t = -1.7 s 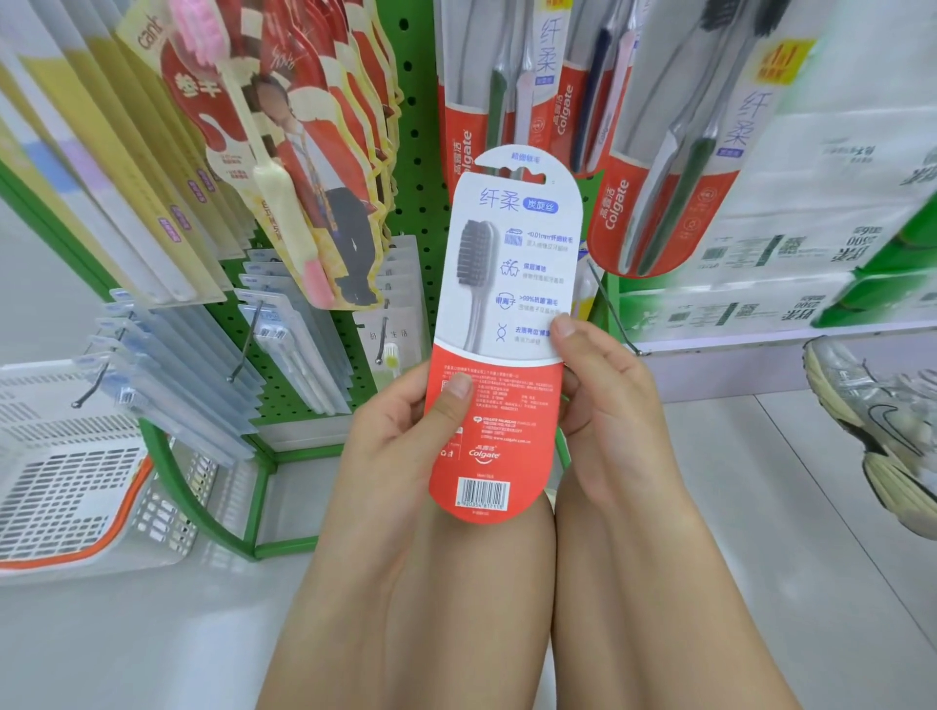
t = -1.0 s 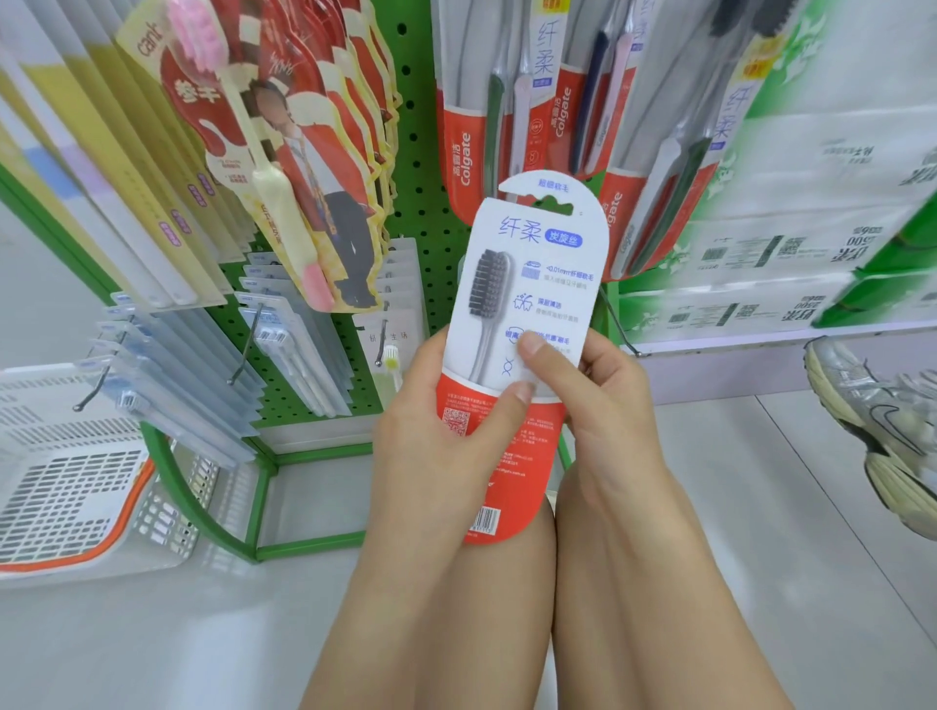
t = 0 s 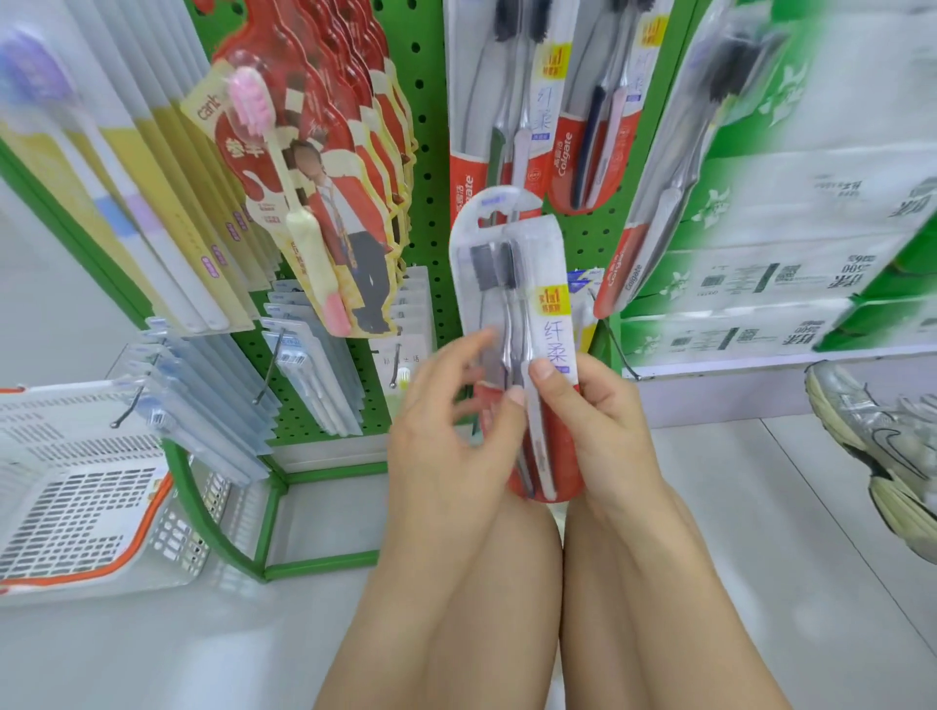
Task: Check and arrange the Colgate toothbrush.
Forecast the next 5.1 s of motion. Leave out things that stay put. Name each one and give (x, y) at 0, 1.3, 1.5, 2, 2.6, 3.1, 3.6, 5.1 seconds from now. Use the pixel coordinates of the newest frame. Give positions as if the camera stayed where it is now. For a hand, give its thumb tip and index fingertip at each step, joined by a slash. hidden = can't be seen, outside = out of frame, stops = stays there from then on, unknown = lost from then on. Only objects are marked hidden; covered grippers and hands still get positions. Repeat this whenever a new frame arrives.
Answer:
Colgate twin pack, green and pink brushes: (520, 348) (509, 128) (502, 132) (503, 124) (504, 136) stops
Colgate twin pack, navy and pink brushes: (608, 95) (608, 95) (608, 95) (608, 95) (562, 106) (559, 127) (556, 131) (511, 417)
Colgate twin pack, white and green brushes: (681, 168) (651, 191) (649, 196) (636, 202) (640, 206) (621, 205) (633, 213) (676, 179)
left hand: (516, 393)/(500, 321) outside outside outside outside outside outside (448, 263)/(472, 276)
right hand: (531, 361)/(506, 362) (780, 56)/(801, 1) (787, 37)/outside (796, 18)/outside (798, 7)/outside (754, 21)/outside outside (506, 358)/(493, 345)

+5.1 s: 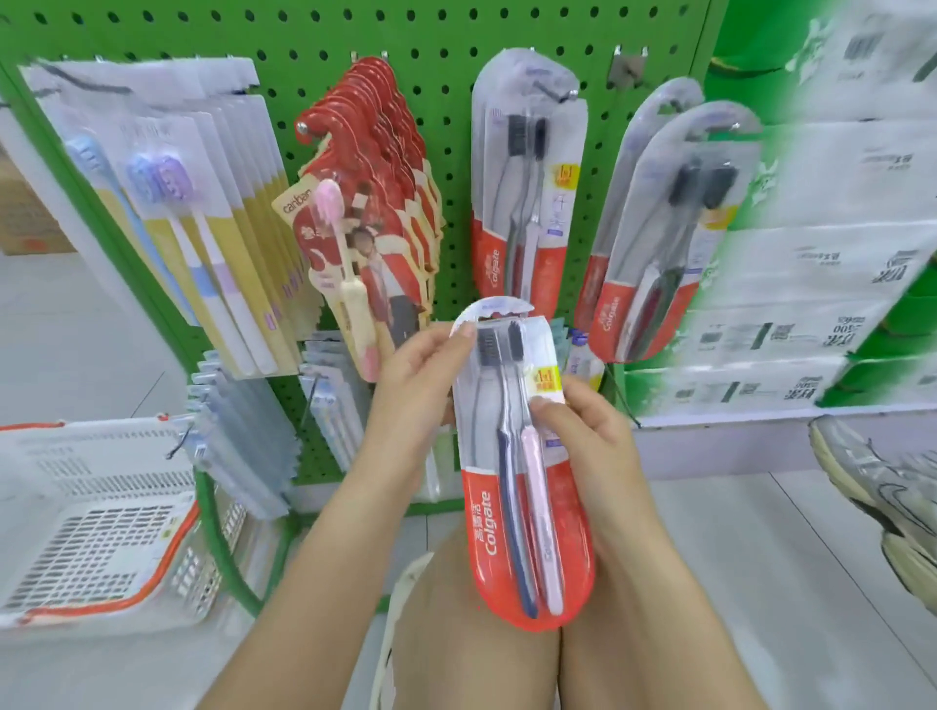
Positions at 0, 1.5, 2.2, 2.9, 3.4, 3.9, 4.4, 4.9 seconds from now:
Colgate twin pack, navy and pink brushes: (521, 461) (524, 467) (541, 481) (515, 445) (504, 408) (509, 432) (515, 383) (562, 284)
left hand: (472, 324)/(492, 335) (523, 439)/(539, 438) (553, 451)/(575, 443) (495, 434)/(484, 405) (526, 464)/(519, 426) (512, 475)/(524, 460) (526, 462)/(524, 403) (529, 322)/(514, 269)
right hand: (520, 404)/(509, 392) (549, 417)/(573, 381) (571, 395)/(579, 393) (538, 426)/(524, 416) (534, 426)/(523, 398) (535, 432)/(533, 415) (543, 394)/(539, 371) (566, 328)/(558, 300)

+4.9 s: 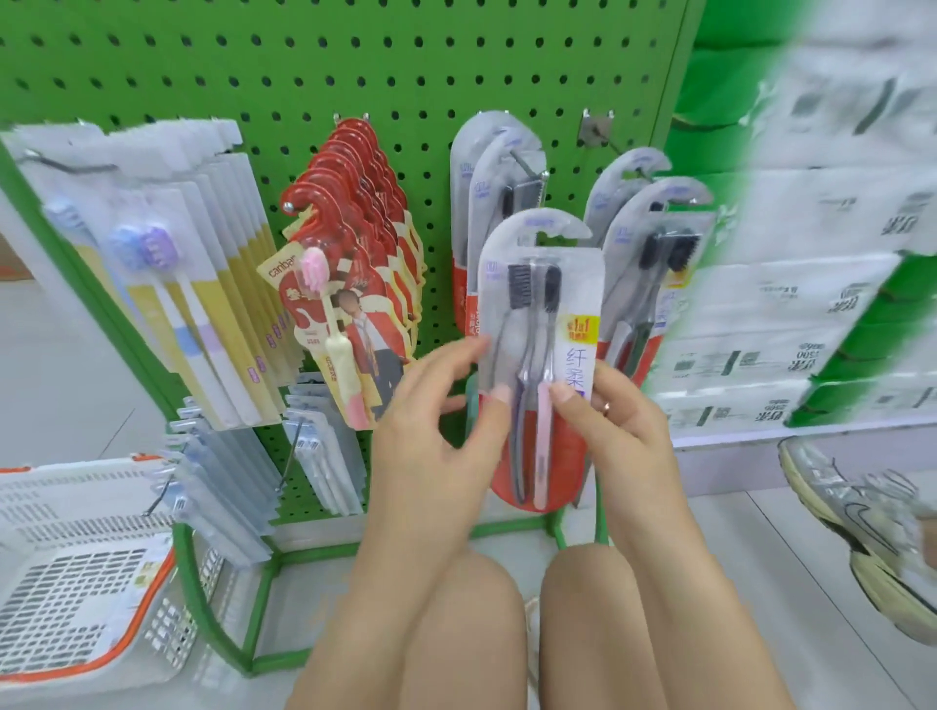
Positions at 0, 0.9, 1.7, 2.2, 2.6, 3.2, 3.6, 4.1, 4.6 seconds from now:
Colgate twin pack, navy and pink brushes: (539, 363) (552, 112) (565, 129) (549, 240) (552, 243) (571, 214) (556, 212) (554, 207) (557, 216)
Colgate twin pack, white and green brushes: (651, 285) (651, 285) (651, 285) (622, 314) (613, 317) (606, 292) (587, 260) (578, 255) (583, 246)
Colgate twin pack with navy brush: (612, 212) (612, 212) (612, 212) (612, 212) (612, 212) (598, 235) (570, 227) (562, 218) (564, 226)
left hand: (510, 386)/(495, 332) outside outside (565, 109)/(564, 116) (605, 136)/(590, 130) (610, 118)/(596, 123) (606, 11)/(600, 38) outside/(607, 17) (580, 399)/(585, 413)
right hand: (545, 384)/(537, 359) (810, 204)/(786, 197) (716, 246)/(723, 176) (707, 249)/(700, 193) (662, 271)/(700, 184) (625, 243)/(693, 153) (600, 203)/(654, 135) (585, 202)/(660, 131) (633, 371)/(631, 355)

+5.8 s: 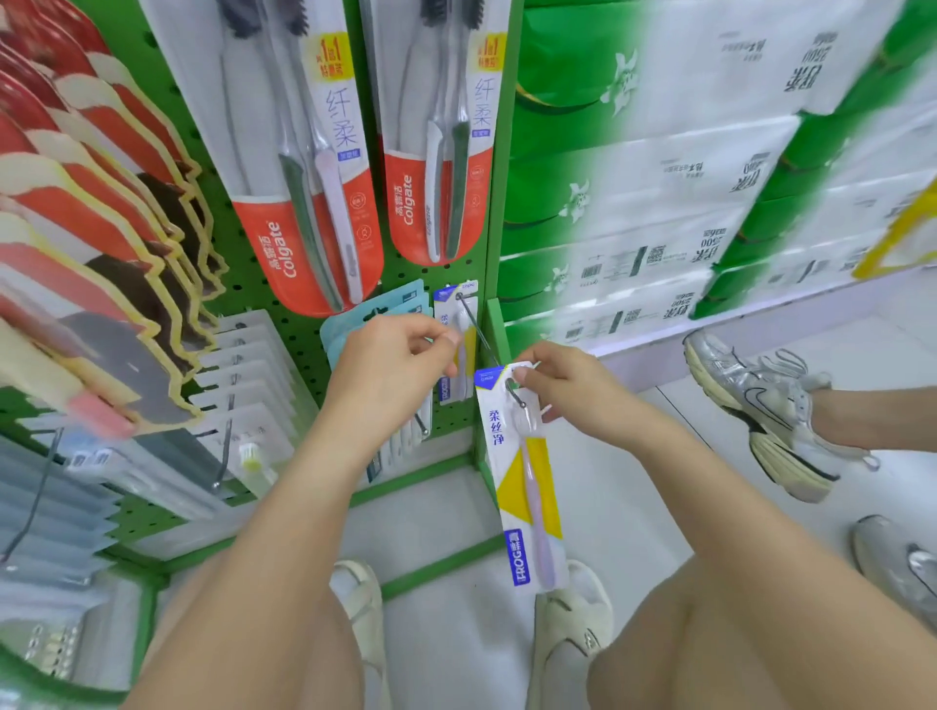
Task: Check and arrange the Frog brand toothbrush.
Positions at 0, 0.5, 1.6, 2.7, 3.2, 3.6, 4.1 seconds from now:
Frog toothbrush pack, yellow and white: (523, 476) (529, 515) (552, 445) (544, 405) (544, 406) (589, 379) (577, 338)
left hand: (450, 332)/(467, 346) (504, 374)/(517, 384) (541, 408)/(547, 401) (520, 372)/(506, 340) (526, 340)/(522, 345) (545, 416)/(552, 400) (530, 376)/(529, 353)
right hand: (514, 366)/(512, 377) (547, 353)/(543, 373) (586, 328)/(575, 355) (556, 353)/(543, 347) (552, 368)/(533, 349) (624, 320)/(612, 330) (589, 333)/(578, 351)

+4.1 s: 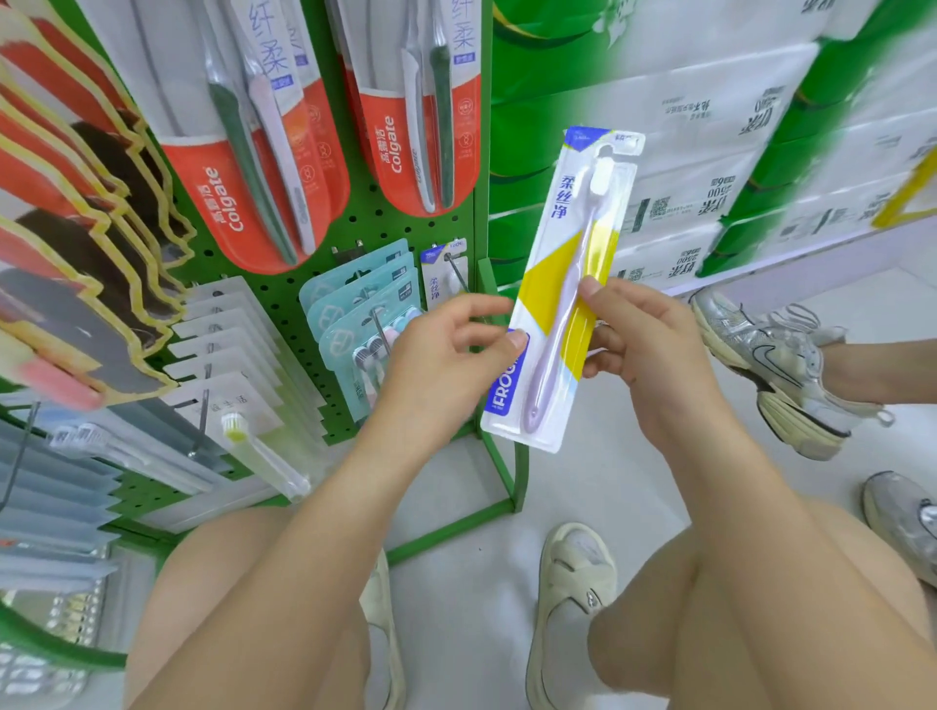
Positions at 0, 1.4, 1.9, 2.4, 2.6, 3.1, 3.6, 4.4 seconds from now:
Frog toothbrush pack, yellow and white: (564, 290) (584, 362) (593, 308) (538, 396) (529, 430) (527, 450) (498, 393) (483, 374)
left hand: (516, 333)/(514, 309) (554, 433)/(566, 396) (574, 402)/(558, 331) (452, 274)/(471, 282) (478, 316)/(493, 320) (496, 349)/(501, 364) (470, 340)/(477, 337) (468, 302)/(471, 307)
right hand: (578, 284)/(566, 304) (596, 265)/(578, 298) (593, 262)/(571, 294) (532, 359)/(522, 356) (539, 358)/(523, 374) (521, 349)/(530, 354) (510, 335)/(508, 341) (481, 236)/(472, 229)

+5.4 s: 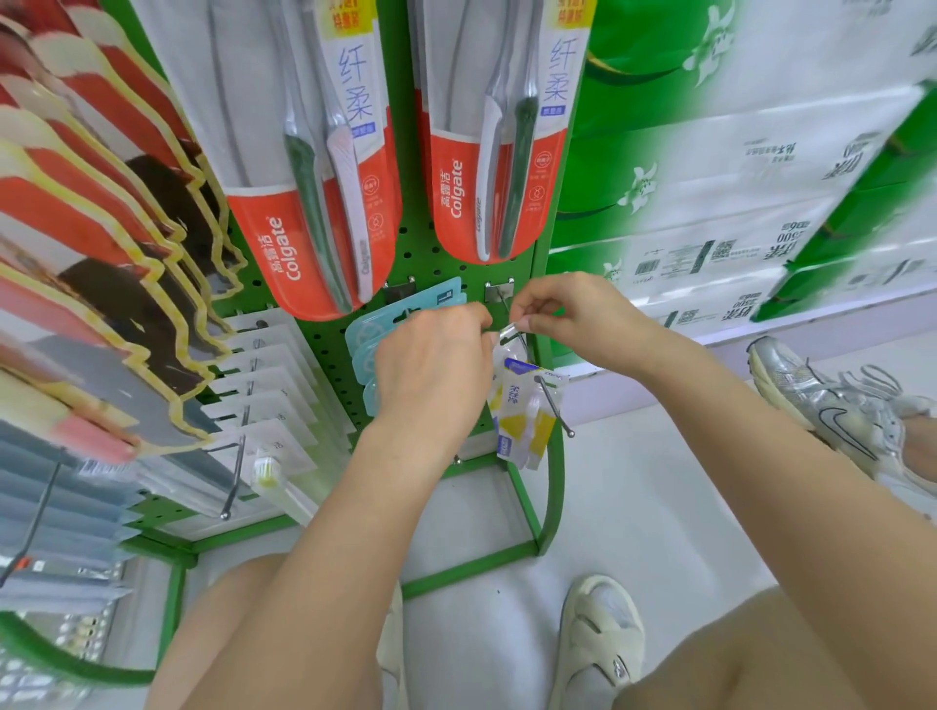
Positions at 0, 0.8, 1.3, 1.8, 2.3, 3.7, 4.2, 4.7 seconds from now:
Frog toothbrush pack, yellow and white: (527, 417) (523, 420) (502, 370) (491, 336) (501, 339) stops
Frog toothbrush pack, yellow and white: (502, 373) (483, 488) (481, 515) (467, 500) (498, 447) (577, 431) (631, 398) (619, 365)
left hand: (484, 319)/(482, 318) (460, 379)/(462, 353) (474, 399)/(475, 374) (463, 392)/(470, 364) (486, 326)/(488, 347) (565, 405)/(567, 390) (630, 503)/(591, 330) (594, 455)/(558, 330)
right hand: (518, 325)/(511, 326) (542, 372)/(537, 363) (520, 312)/(516, 312) (505, 287)/(520, 281) (544, 342)/(545, 369) (624, 338)/(609, 308) (665, 328)/(666, 305) (605, 350)/(600, 336)

